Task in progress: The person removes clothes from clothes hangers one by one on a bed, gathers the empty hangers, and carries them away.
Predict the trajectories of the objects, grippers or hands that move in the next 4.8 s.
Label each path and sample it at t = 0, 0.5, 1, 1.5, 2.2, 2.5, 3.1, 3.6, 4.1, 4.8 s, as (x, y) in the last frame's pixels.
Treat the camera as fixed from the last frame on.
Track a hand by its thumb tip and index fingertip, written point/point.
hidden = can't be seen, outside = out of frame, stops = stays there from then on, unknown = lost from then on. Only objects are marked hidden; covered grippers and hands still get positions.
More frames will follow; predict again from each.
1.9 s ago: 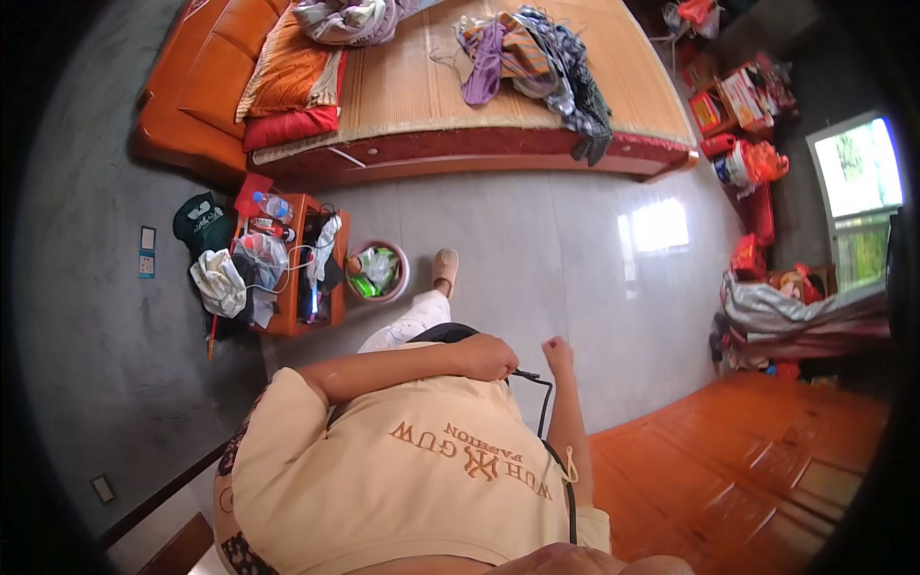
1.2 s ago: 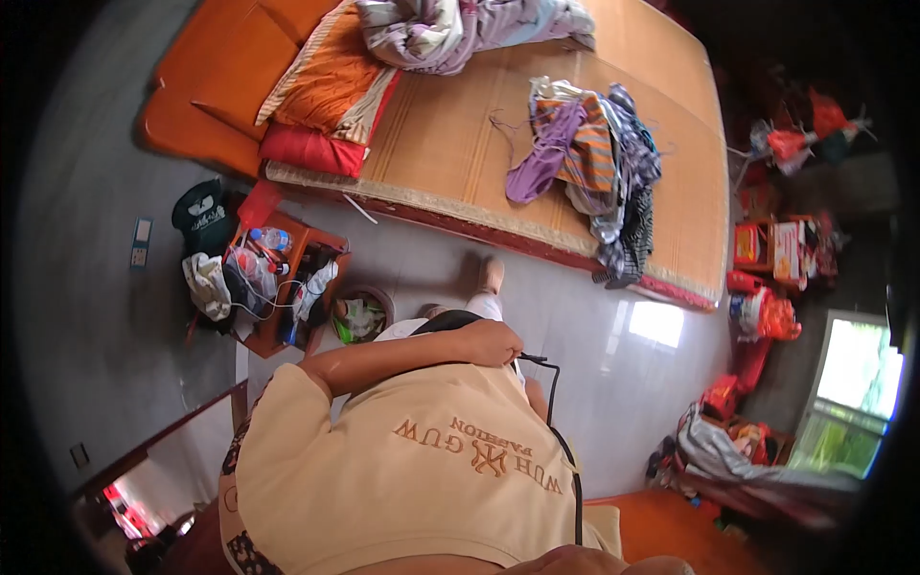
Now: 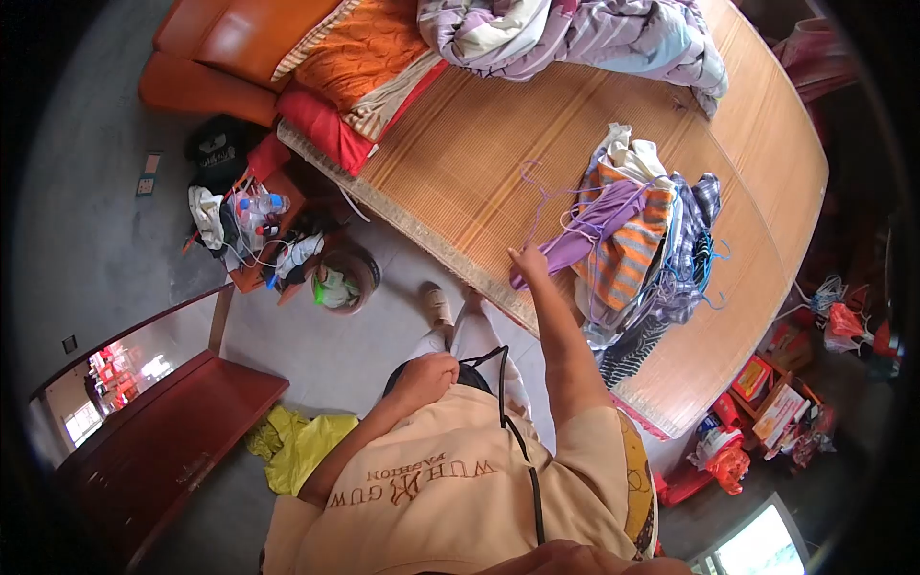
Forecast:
purple underwear: (586, 227) (619, 237) (504, 337) (522, 366) (645, 357) (697, 354) stops
light purple hanger: (561, 213) (607, 244) (481, 330) (480, 375) (586, 401) (592, 409) (518, 389) (491, 388) (483, 387) (500, 390)
white shirt: hidden hidden hidden hidden hidden hidden hidden (650, 216) (677, 230) (677, 230)
left hand: (450, 373)/(451, 377) (425, 391)/(428, 395) (446, 436)/(452, 395) (433, 399)/(450, 412) (595, 389)/(600, 407) (610, 394)/(616, 414) (491, 375)/(507, 390) (445, 382)/(458, 395) (442, 376)/(452, 387) (464, 378)/(475, 389)
right hand: (508, 251)/(527, 245) (608, 313)/(609, 308) (510, 448)/(524, 456) (499, 475)/(518, 487) (706, 427)/(711, 422) (728, 413)/(733, 406) (620, 306)/(624, 300) (601, 303)/(604, 294) (653, 337)/(663, 338) (625, 310)/(624, 311)

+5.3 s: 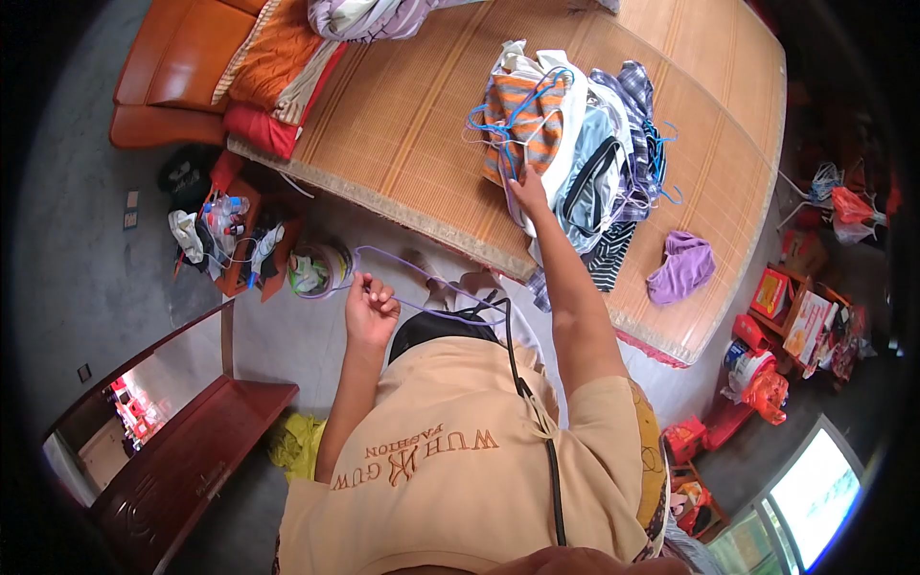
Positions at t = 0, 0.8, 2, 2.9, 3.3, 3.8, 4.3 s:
light purple hanger: (411, 287) (445, 278) (450, 278) (422, 254) (419, 265) (414, 242) (445, 149)
blue hanger: (515, 126) (515, 126) (515, 126) (515, 126) (530, 116) (461, 109) (461, 109)
orange striped garment: (522, 125) (522, 125) (522, 125) (522, 125) (509, 115) (483, 101) (483, 101)
white satin garment: (563, 144) (561, 159) (559, 171) (567, 140) (553, 128) (531, 154) (504, 161)
left hand: (359, 271)/(369, 279) (391, 247)/(401, 251) (400, 233)/(410, 236) (379, 201)/(394, 207) (383, 231)/(396, 236) (402, 206)/(419, 212) (477, 154)/(484, 157)
right hand: (513, 179)/(521, 170) (569, 109)/(577, 108) (565, 105)/(571, 108) (535, 198)/(560, 180) (501, 163)/(532, 143) (558, 184)/(557, 170) (554, 172)/(568, 159)

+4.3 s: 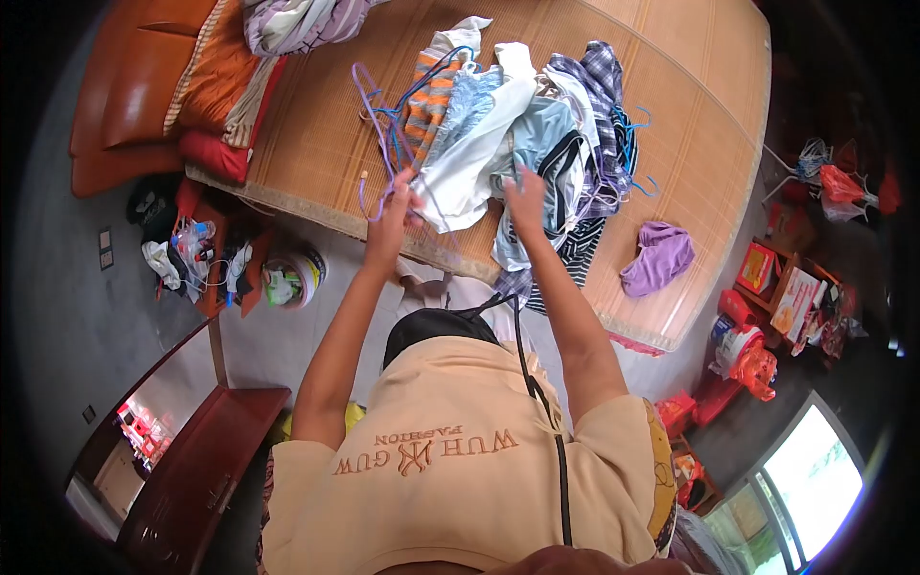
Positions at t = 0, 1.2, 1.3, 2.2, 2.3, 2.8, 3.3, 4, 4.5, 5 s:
beige bra: hidden (522, 106) (522, 106) (523, 164) (501, 152) (436, 281) (448, 264) (504, 197) (651, 248) (661, 232)
white wire hanger: hidden (461, 164) (452, 166) (456, 182) (447, 182) (377, 215) (366, 219) (442, 271) (458, 280) (448, 222)
left hand: (407, 189)/(419, 186) (439, 240)/(445, 232) (437, 242)/(444, 233) (468, 233)/(490, 222) (459, 232)/(482, 234) (410, 221)/(434, 237) (375, 202)/(407, 232) (437, 320)/(425, 327) (424, 310)/(421, 311) (423, 264)/(424, 261)
right hand: (506, 183)/(521, 166) (477, 197)/(484, 185) (463, 204)/(469, 186) (464, 271)/(472, 260) (458, 281)/(467, 270) (443, 365)/(456, 364) (473, 353)/(486, 348) (515, 204)/(519, 205) (719, 285)/(707, 277) (570, 235)/(577, 224)

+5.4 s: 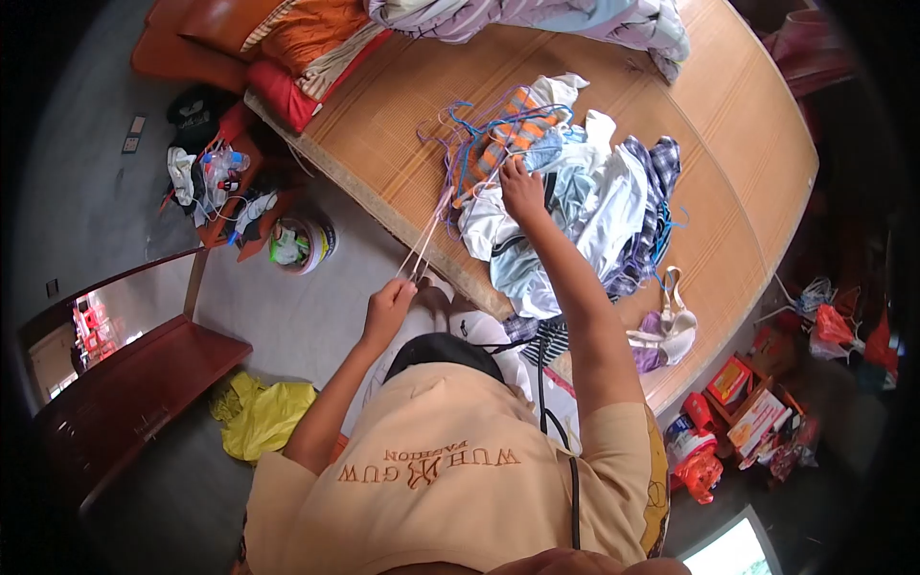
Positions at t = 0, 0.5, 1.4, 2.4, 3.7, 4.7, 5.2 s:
light purple hanger: (460, 154) (460, 154) (460, 154) (482, 197) (481, 236) (488, 177) (538, 148)
white wire hanger: (434, 230) (448, 248) (524, 231) (504, 236) (523, 290) (435, 250) (435, 250)
cream patterned camisole: (558, 92) (558, 92) (558, 92) (576, 132) (627, 191) (672, 326) (672, 326)
blue hanger: (489, 135) (489, 135) (489, 135) (472, 200) (487, 249) (538, 201) (583, 200)
white shirt: (609, 216) (609, 216) (609, 216) (609, 216) (609, 216) (609, 216) (627, 234)
light blue patterned garment: (543, 149) (530, 178) (530, 180) (513, 216) (497, 211) (560, 192) (550, 189)
left hand: (411, 286)/(413, 291) (413, 277)/(417, 280) (477, 244)/(479, 243) (485, 222)/(482, 209) (500, 242)/(506, 239) (494, 178)/(504, 179) (506, 206)/(509, 199)
right hand: (508, 184)/(506, 169) (534, 206)/(538, 206) (588, 195)/(595, 203) (554, 210)/(562, 203) (751, 196)/(741, 184) (641, 327)/(634, 330) (554, 253)/(573, 246)

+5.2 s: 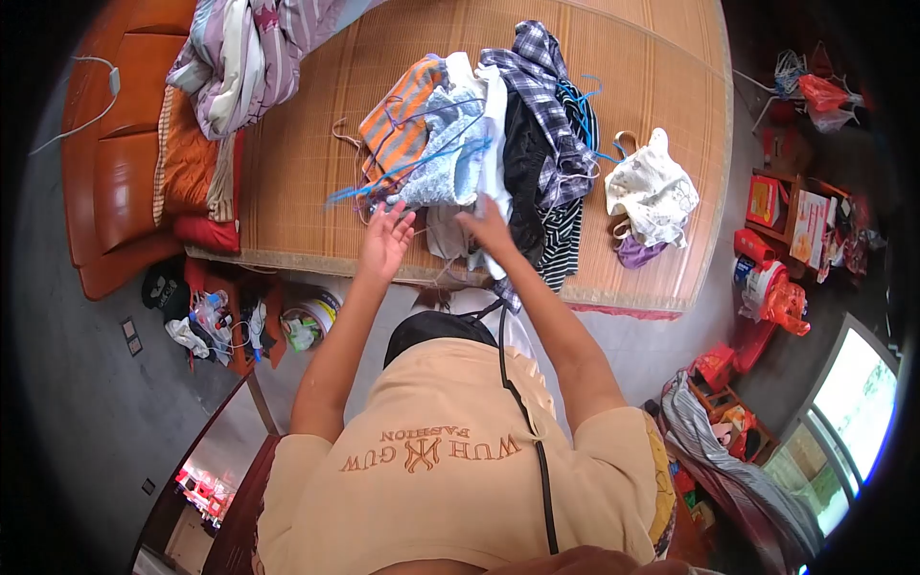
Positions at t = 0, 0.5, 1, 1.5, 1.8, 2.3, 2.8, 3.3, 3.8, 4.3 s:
light purple hanger: (402, 129) (360, 155) stops
blue hanger: (410, 170) (385, 190) stops
white shirt: (493, 158) (457, 178) (457, 178) (457, 178) (442, 134) (444, 174) (445, 185) (474, 211) (426, 190) (436, 235)
dark purple hanger: hidden hidden hidden hidden (458, 180) (532, 134) (571, 97) (597, 122) (597, 160) (460, 150)
light blue patterned garment: (446, 151) (420, 161) stops
left hand: (381, 212)/(387, 201) (400, 235)/(402, 226) (428, 242)/(428, 236) (433, 239)/(431, 230) (420, 245)/(415, 233) (422, 222)/(415, 200) (495, 277)/(501, 237) (494, 310)/(485, 305) (441, 262)/(438, 259) (473, 313)/(471, 306)
right hand: (461, 215)/(482, 192) (558, 186)/(570, 189) (464, 215)/(463, 203) (417, 177)/(421, 170) (444, 198)/(455, 202) (505, 185)/(493, 196) (510, 195)/(490, 202) (560, 140)/(558, 158) (469, 278)/(416, 314) (499, 192)/(486, 158)

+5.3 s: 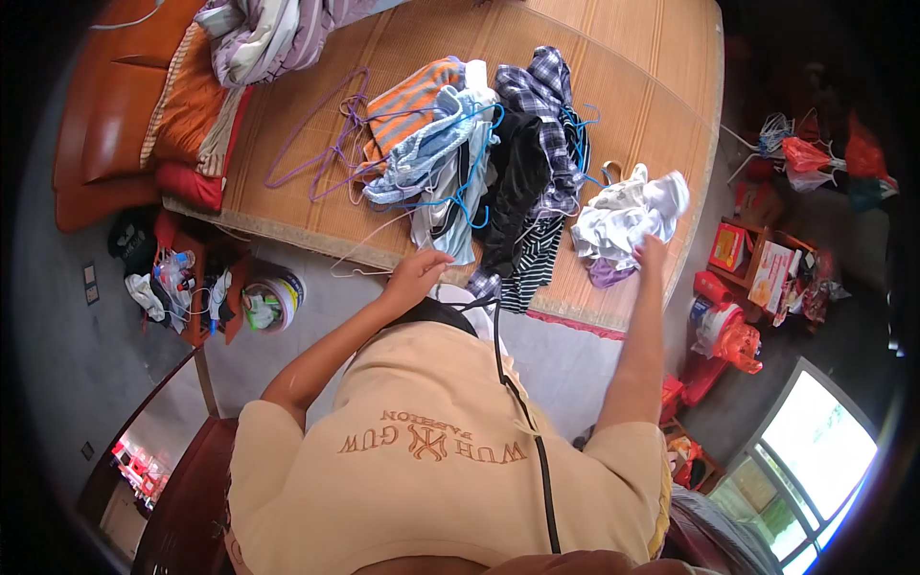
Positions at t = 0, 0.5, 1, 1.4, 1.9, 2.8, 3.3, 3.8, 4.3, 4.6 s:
plaid pants: (545, 122) (546, 118) (544, 119) (541, 122) (525, 137) (464, 186) (524, 196) (731, 233) (747, 324) (698, 285)
blue hanger: hidden (570, 130) (570, 130) (565, 128) (486, 161) (435, 198) (360, 308) (298, 276) (390, 264) (455, 210)
left hand: (442, 266)/(449, 263) (452, 258)/(458, 253) (458, 260)/(465, 255) (460, 257)/(466, 252) (487, 197)/(489, 184) (420, 190)/(437, 195) (313, 254)/(323, 263) (305, 269)/(315, 277) (378, 266)/(386, 267) (444, 262)/(444, 250)
right hand: (645, 231)/(645, 233) (543, 194)/(544, 190) (554, 188)/(581, 196) (546, 170)/(551, 180) (501, 236)/(522, 198) (505, 317)/(520, 323) (645, 219)/(643, 211) unknown

